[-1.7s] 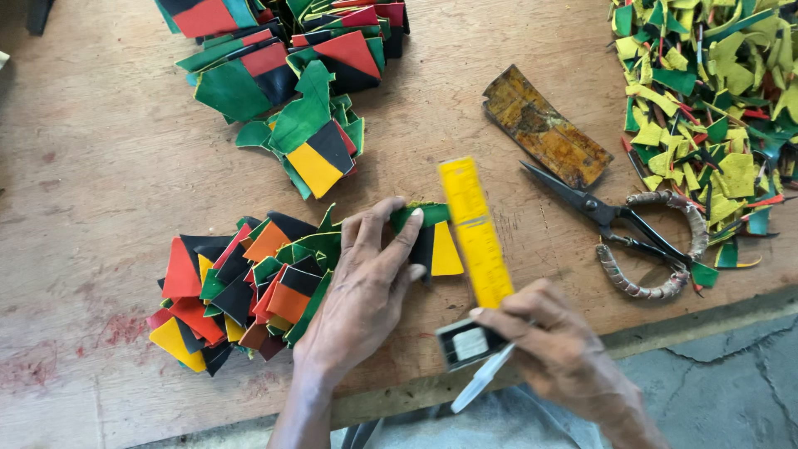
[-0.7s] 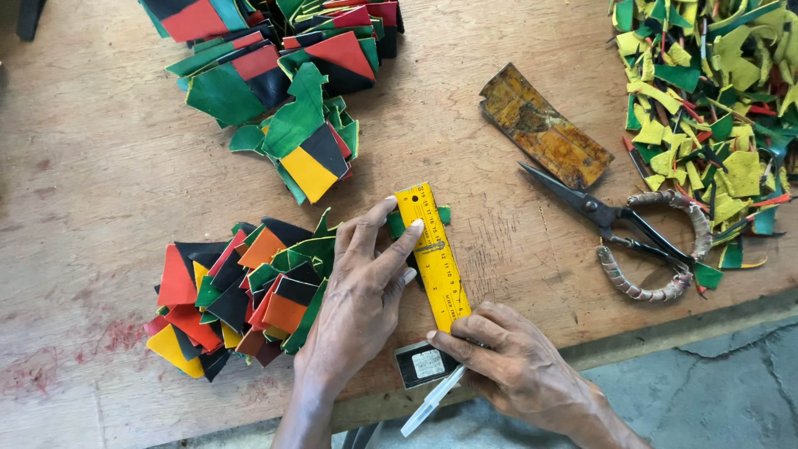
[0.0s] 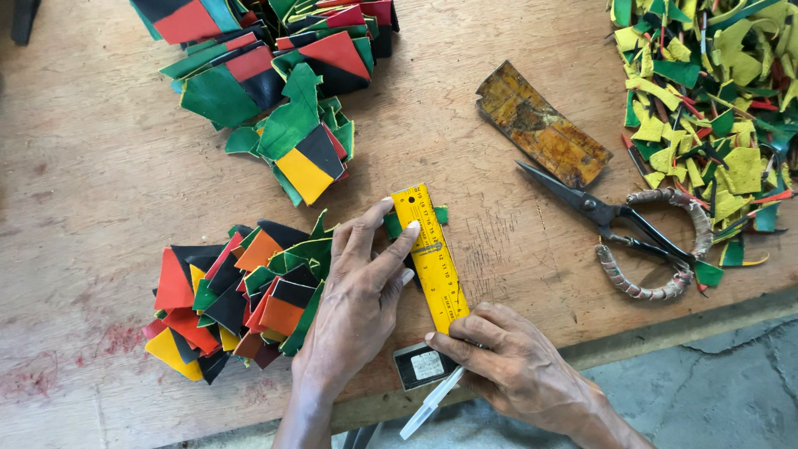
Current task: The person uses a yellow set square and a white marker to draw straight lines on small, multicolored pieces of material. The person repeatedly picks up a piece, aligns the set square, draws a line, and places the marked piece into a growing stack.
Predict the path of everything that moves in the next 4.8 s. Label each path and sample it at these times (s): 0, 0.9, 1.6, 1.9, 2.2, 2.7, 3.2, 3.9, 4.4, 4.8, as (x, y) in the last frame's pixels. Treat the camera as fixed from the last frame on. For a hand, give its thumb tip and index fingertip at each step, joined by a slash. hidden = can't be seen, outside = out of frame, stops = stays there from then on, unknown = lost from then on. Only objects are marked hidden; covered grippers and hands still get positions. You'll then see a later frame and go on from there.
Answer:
yellow set square with black handle: (435, 274) (435, 276) (439, 277) (439, 275) (439, 276) (440, 278) (448, 277) (505, 249) stops
white marker pen: (434, 400) (434, 400) (535, 219) (525, 218) (533, 234) (526, 225) (445, 375) (499, 353) stops
green, black and yellow patchwork piece: (440, 217) (440, 219) (442, 217) (444, 218) (445, 218) (444, 218) (417, 250) (412, 233) (305, 155) (305, 155)
green, black and orange patchwork piece: (291, 312) (291, 312) (291, 312) (291, 312) (291, 312) (291, 312) (291, 312) (291, 312) (321, 318) (348, 310)
left hand: (408, 280)/(419, 230) (434, 292)/(415, 229) (435, 288)/(423, 227) (435, 286)/(423, 228) (434, 288)/(424, 227) (436, 289)/(426, 228) (410, 269)/(395, 202) (377, 236)/(371, 206) (300, 276)/(296, 255) (328, 334)/(343, 304)
right hand: (464, 385)/(431, 339) (462, 384)/(431, 342) (467, 221)/(464, 210) (459, 223)/(457, 210) (464, 239)/(463, 231) (461, 230)/(462, 222) (469, 375)/(448, 332) (510, 358)/(488, 306) stops

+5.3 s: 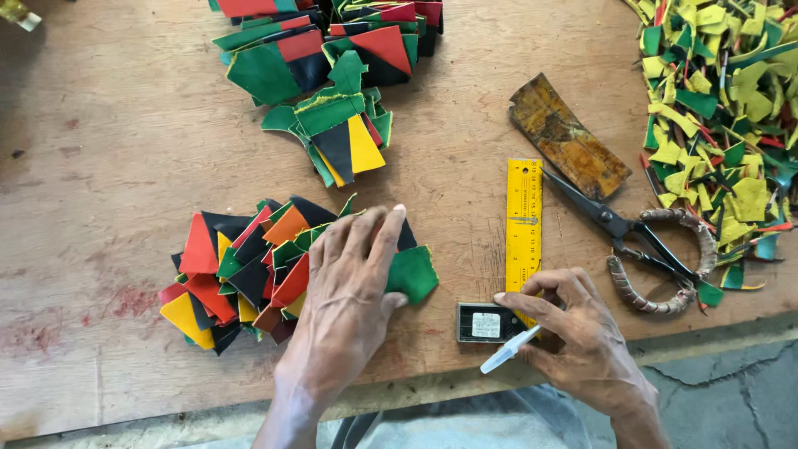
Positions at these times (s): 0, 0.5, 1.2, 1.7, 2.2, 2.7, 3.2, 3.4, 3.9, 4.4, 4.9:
yellow set square with black handle: (522, 247) (519, 244) (458, 268) stops
white marker pen: (512, 347) (524, 358) (464, 395) (465, 392) (465, 395) (468, 398) (471, 399) (472, 399) (559, 354) (575, 300) (554, 266)
green, black and orange patchwork piece: (407, 263) (450, 243) (470, 252) stops
left hand: (400, 300)/(398, 210) (443, 274)/(441, 239) (415, 266)/(440, 224) (411, 268)/(444, 222) (444, 266)/(446, 224) (453, 271)/(445, 225) (452, 277)/(451, 222) (452, 278)/(449, 223) (451, 274)/(446, 223) (460, 271)/(442, 222) (457, 269)/(439, 222)
right hand: (516, 356)/(499, 299) (509, 349)/(505, 296) (474, 383)/(449, 332) (473, 383)/(452, 331) (472, 383)/(453, 331) (476, 378)/(456, 331) (478, 378)/(458, 330) (479, 379)/(459, 331) (513, 337)/(494, 318) (501, 286)/(505, 275) (486, 254)/(489, 247)

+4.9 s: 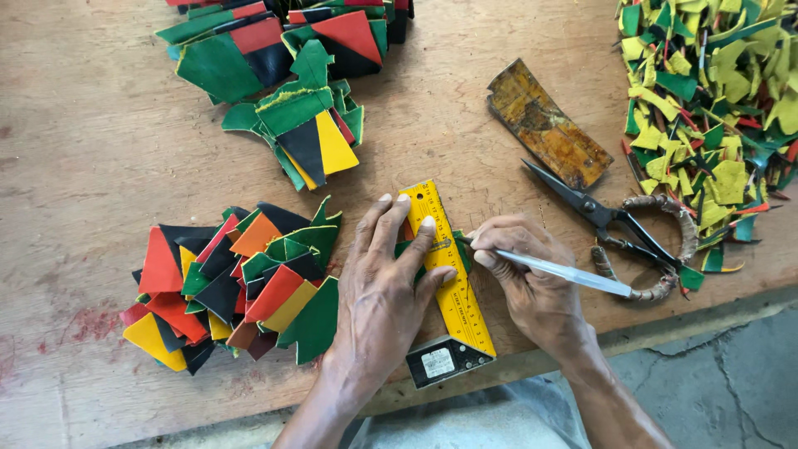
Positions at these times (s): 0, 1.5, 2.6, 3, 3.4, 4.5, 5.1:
yellow set square with black handle: (449, 272) (460, 273) (527, 228) (526, 226) (526, 228) (461, 267) (462, 269)
white marker pen: (549, 267) (486, 342) (525, 343) (525, 347) (518, 358) (453, 407) (462, 408)
green, black and orange patchwork piece: (461, 248) (464, 244) (452, 261) (446, 254) (458, 236) (483, 229) (484, 227)
left hand: (448, 273)/(427, 224) (426, 263)/(406, 195) (422, 269)/(411, 207) (427, 312)/(447, 243) (464, 296)/(457, 236) (425, 271)/(455, 221) (447, 278)/(460, 230)
right hand: (478, 255)/(480, 248) (488, 375)/(494, 306) (504, 340)/(515, 283) (512, 341)/(509, 282) (511, 339)/(507, 287) (435, 387)/(436, 330) (439, 388)/(439, 331)

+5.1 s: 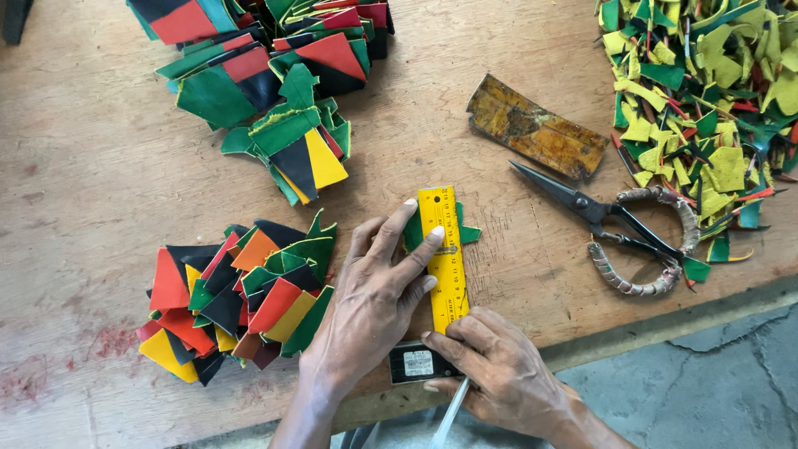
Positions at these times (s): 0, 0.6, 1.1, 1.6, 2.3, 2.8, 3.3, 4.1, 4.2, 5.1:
yellow set square with black handle: (446, 274) (446, 273) (445, 274) (445, 277) (445, 275) (445, 275) (446, 272) (446, 277) (444, 277) (514, 241)
white marker pen: (451, 412) (454, 412) (456, 413) (459, 414) (463, 412) (463, 411) (585, 331) (546, 216) (544, 226) (497, 351)
green, black and orange patchwork piece: (464, 232) (464, 233) (464, 232) (467, 233) (465, 234) (465, 233) (466, 229) (467, 233) (465, 234) (440, 242)
left hand: (431, 284)/(441, 237) (430, 285)/(440, 236) (431, 283)/(439, 236) (431, 285)/(438, 237) (437, 296)/(438, 237) (436, 295)/(437, 236) (434, 293)/(439, 232) (431, 294)/(441, 229) (431, 295)/(441, 230) (417, 270)/(400, 213)
right hand: (430, 392)/(427, 336) (430, 390)/(425, 336) (430, 391)/(425, 337) (429, 393)/(424, 339) (433, 393)/(426, 338) (430, 394)/(425, 340) (509, 301)/(501, 279) (472, 215)/(480, 205) (471, 219)/(481, 211) (504, 351)/(493, 297)

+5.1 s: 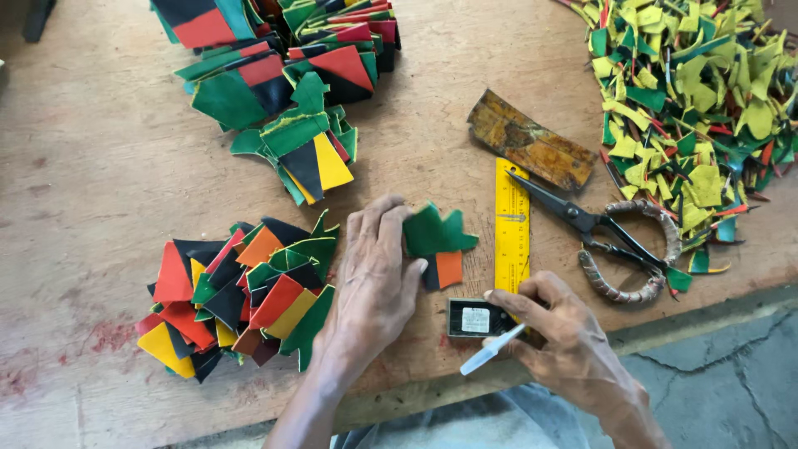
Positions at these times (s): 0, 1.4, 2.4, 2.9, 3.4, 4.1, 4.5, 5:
yellow set square with black handle: (511, 243) (505, 238) (494, 244) (441, 271) stops
white marker pen: (495, 348) (491, 347) (504, 371) (450, 399) stops
green, black and orange patchwork piece: (439, 246) (307, 149) stops
green, mustard and red patchwork piece: (292, 313) hidden (417, 253) (458, 245) stops
left hand: (421, 267)/(406, 211) (346, 322)/(377, 300) (418, 311)/(409, 252) (416, 279)/(416, 217) (405, 275)/(424, 217) (403, 276)/(424, 215) (413, 273)/(426, 217) (421, 275)/(426, 217)
right hand: (501, 348)/(492, 295) (481, 339)/(480, 287) (482, 358)/(474, 298) (447, 382)/(427, 333) stops

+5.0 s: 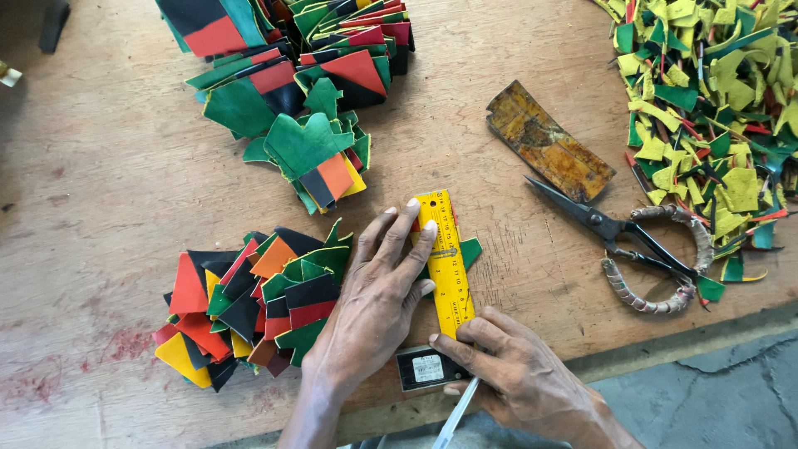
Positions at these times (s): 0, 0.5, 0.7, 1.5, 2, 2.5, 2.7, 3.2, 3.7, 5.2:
yellow set square with black handle: (449, 277) (449, 278) (450, 279) (447, 276) (447, 277) (448, 278) (448, 276) (466, 253) (522, 245) (449, 275)
white marker pen: (458, 413) (486, 407) (608, 367) (553, 295) (534, 235) (535, 232) (560, 312) (492, 337) (521, 358) (459, 409)
green, mustard and red patchwork piece: (466, 253) (465, 253) (466, 254) (461, 251) (462, 252) (464, 253) (464, 252) (436, 266) (442, 270) (452, 226)
left hand: (429, 285)/(434, 226) (437, 294)/(430, 225) (439, 292)/(432, 225) (444, 291)/(435, 226) (443, 292)/(434, 227) (443, 291)/(434, 226) (432, 284)/(433, 226) (432, 280)/(411, 205) (428, 286)/(402, 204) (419, 278)/(412, 206)
right hand: (453, 395)/(435, 342) (469, 374)/(452, 340) (521, 337)/(498, 311) (482, 284)/(487, 271) (465, 228)/(467, 215) (470, 227)/(477, 221) (499, 297)/(491, 295) (507, 350)/(505, 302) (534, 348)/(514, 300) (471, 377)/(447, 336)

